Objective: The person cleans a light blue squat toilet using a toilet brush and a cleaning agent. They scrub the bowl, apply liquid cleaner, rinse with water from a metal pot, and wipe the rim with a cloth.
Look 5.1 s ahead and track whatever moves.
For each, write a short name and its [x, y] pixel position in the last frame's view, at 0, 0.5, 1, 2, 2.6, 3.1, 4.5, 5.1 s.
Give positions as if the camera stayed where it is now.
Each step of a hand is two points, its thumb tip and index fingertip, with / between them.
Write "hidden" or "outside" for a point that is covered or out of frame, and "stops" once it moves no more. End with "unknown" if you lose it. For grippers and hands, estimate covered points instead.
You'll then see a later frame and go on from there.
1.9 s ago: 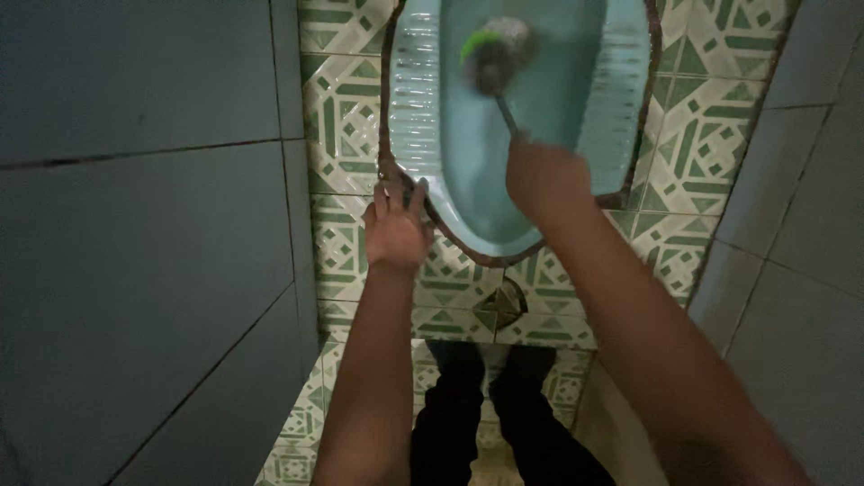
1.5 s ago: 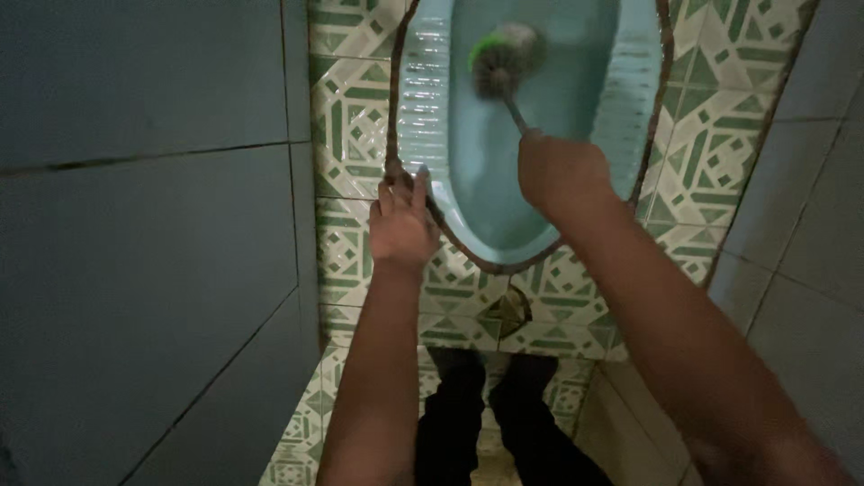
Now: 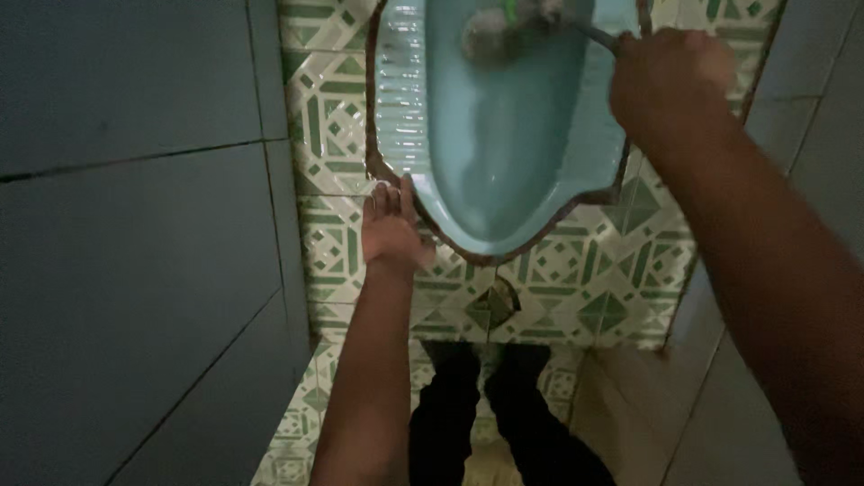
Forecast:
toilet brush with green and grey bristles: [564, 20] [577, 60] [560, 64] [584, 36] [584, 41] [585, 33] [481, 265] [483, 143]
left hand: [428, 242]/[401, 178] [422, 243]/[411, 178] [427, 242]/[409, 180] [426, 245]/[411, 187] [418, 240]/[412, 185] [417, 237]/[408, 192] [442, 435]/[420, 385] [431, 389]/[403, 346]
right hand: [621, 81]/[625, 68] [619, 135]/[626, 102] [600, 129]/[606, 119] [624, 121]/[627, 96] [620, 131]/[624, 83] [614, 160]/[623, 94] [531, 388]/[531, 345] [511, 288]/[516, 232]

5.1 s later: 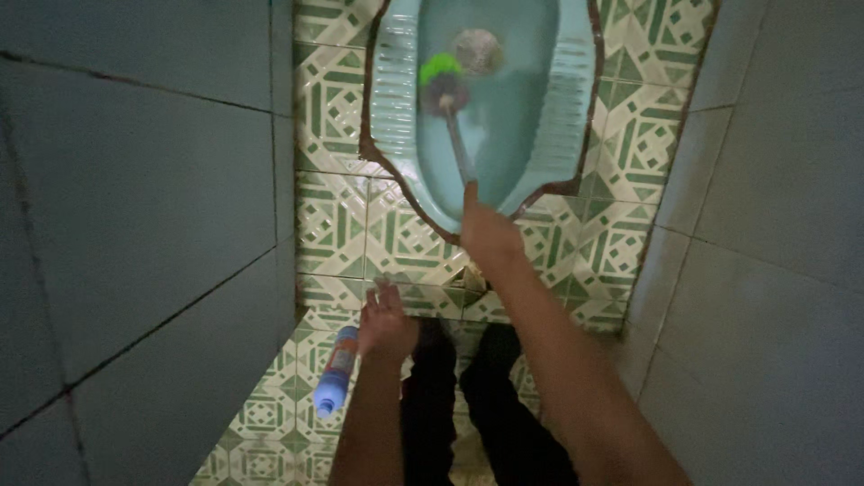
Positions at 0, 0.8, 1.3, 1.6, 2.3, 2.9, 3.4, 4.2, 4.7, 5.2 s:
toilet brush with green and grey bristles: [451, 119] [437, 99] [435, 106] [442, 150] [431, 132] [421, 87] [438, 85] [454, 82] [456, 84] [432, 176]
small green scouring pad: [385, 289] [365, 286] [376, 255] [369, 275] [367, 254] [364, 256] [366, 261] [365, 262] [370, 261] [355, 284]
left hand: [412, 325]/[390, 291] [392, 318]/[371, 286] [394, 292]/[379, 255] [385, 303]/[368, 263] [396, 291]/[374, 249] [393, 297]/[373, 249] [392, 302]/[376, 255] [393, 304]/[373, 258] [394, 306]/[376, 263] [368, 295]/[348, 270]
right hand: [472, 229]/[476, 188] [447, 193]/[453, 152] [446, 199]/[455, 163] [453, 240]/[461, 204] [456, 221]/[456, 181] [447, 176]/[448, 139] [459, 151]/[462, 128] [481, 121]/[482, 107] [480, 129]/[484, 114] [447, 260]/[452, 249]

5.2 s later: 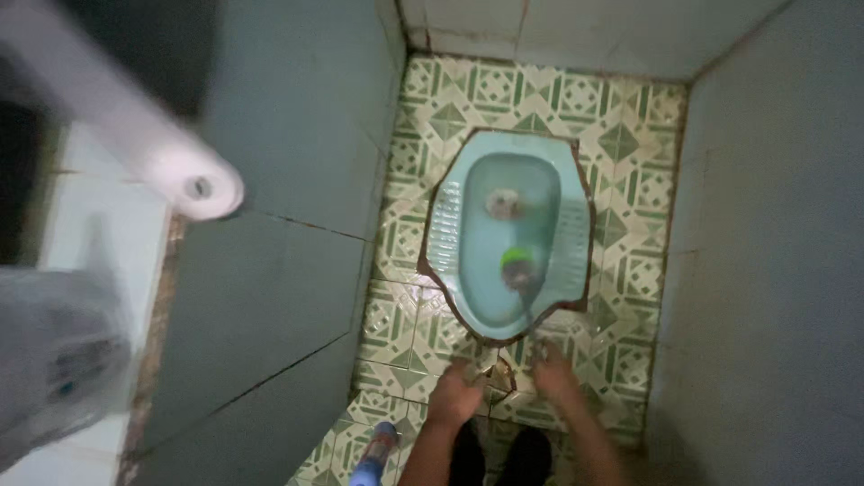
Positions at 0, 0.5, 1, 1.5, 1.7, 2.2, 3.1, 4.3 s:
toilet brush with green and grey bristles: [524, 294] [440, 381] [347, 433] [335, 425] [345, 382] [318, 360] [231, 370] [231, 370]
grey water dipper with handle: [95, 61] [95, 61] [95, 61] [95, 61] [95, 61] [95, 61] [95, 61] outside
small green scouring pad: [471, 371] [419, 400] [358, 451] [301, 442] [307, 423] [271, 398] [298, 416] hidden
left hand: [482, 381]/[464, 360] [438, 424]/[421, 408] [360, 465]/[358, 433] [302, 467]/[292, 436] [296, 447]/[297, 429] [264, 402]/[279, 392] [297, 424]/[299, 427] unknown
right hand: [535, 359]/[538, 351] [463, 409]/[457, 417] [428, 423]/[415, 407] [388, 404]/[388, 423] [368, 382]/[369, 399] [332, 346]/[329, 354] [357, 362]/[368, 358] [8, 37]/[119, 31]

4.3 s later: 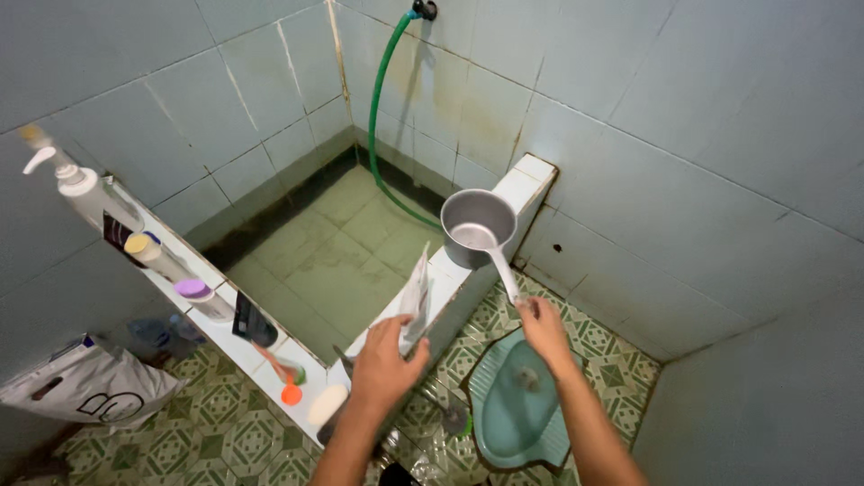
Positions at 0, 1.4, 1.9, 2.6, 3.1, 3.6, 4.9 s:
grey water dipper with handle: [479, 231] [389, 219] [407, 243] [385, 268] [348, 194] [388, 161] outside
left hand: [424, 342]/[408, 318] [381, 281]/[367, 273] [379, 301]/[367, 294] [380, 306]/[366, 298] [369, 275]/[356, 267] [397, 231]/[383, 220] outside/[567, 480]
right hand: [522, 303]/[530, 302] [432, 265]/[437, 260] [433, 284]/[441, 276] [409, 291]/[424, 299] [403, 243]/[404, 250] [437, 214]/[437, 228] outside

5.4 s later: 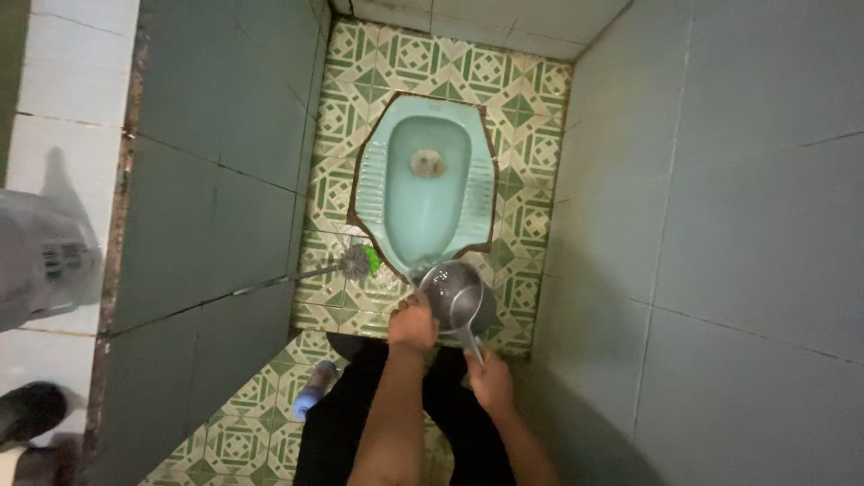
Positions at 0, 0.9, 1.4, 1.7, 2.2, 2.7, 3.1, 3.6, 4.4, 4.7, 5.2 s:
grey water dipper with handle: [455, 298] [508, 179] [457, 150] [432, 192] [461, 241] [532, 153] [516, 172] [368, 282] outside outside outside
left hand: [434, 321]/[418, 296] [425, 237]/[414, 222] [408, 234]/[394, 220] [396, 252]/[387, 234] [404, 307]/[398, 288] [403, 298]/[389, 280] [385, 294]/[370, 273] [330, 360]/[316, 332] outside outside [26, 363]/[30, 348]
right hand: [469, 352]/[476, 354] [502, 210]/[516, 219] [460, 194]/[474, 196] [447, 241]/[462, 242] [473, 294]/[483, 293] [524, 214]/[536, 215] [519, 250]/[526, 252] [403, 363]/[404, 369] outside/[43, 325] outside [17, 250]/[47, 264]

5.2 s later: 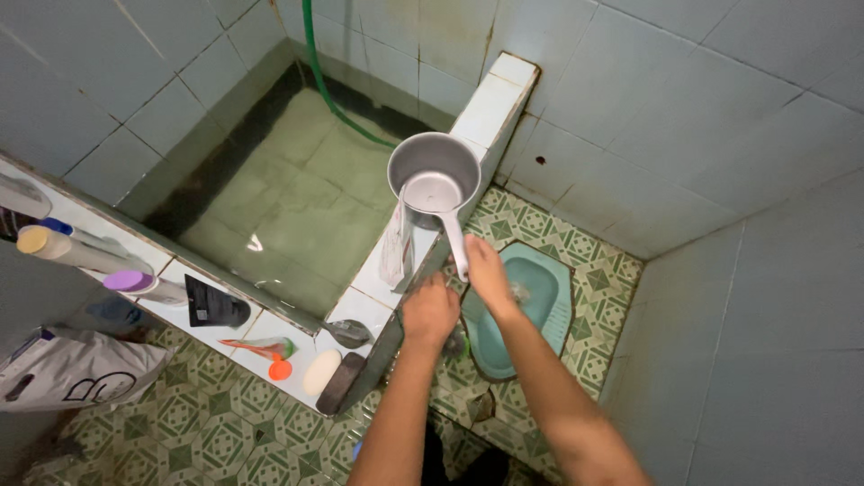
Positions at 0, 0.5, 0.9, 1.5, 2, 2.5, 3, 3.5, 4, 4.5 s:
toilet brush with green and grey bristles: [455, 344] [455, 344] [455, 344] [455, 344] [452, 352] [495, 391] [587, 402] [626, 380] [653, 357] [664, 330]
grey water dipper with handle: [435, 181] [456, 176] [456, 176] [456, 176] [456, 176] [456, 176] [456, 176] [456, 176] hidden hidden
small green scouring pad: hidden hidden hidden [449, 378] [472, 392] [495, 406] [581, 425] [646, 388] [664, 366] [674, 338]
left hand: [449, 291]/[440, 285] [475, 380]/[467, 372] [457, 423]/[452, 414] [450, 388]/[438, 370] [441, 362]/[427, 347] [497, 405]/[495, 401] [588, 431]/[585, 421] [652, 394]/[650, 382] [664, 368]/[662, 359] [670, 354]/[674, 331]
right hand: [470, 242]/[460, 252] [492, 372]/[493, 375] [477, 412]/[479, 404] [459, 364]/[465, 350] [441, 337]/[436, 343] [502, 403]/[502, 391] [599, 433]/[597, 415] [651, 387]/[644, 378] [682, 356]/[671, 358] [681, 328]/[673, 333]

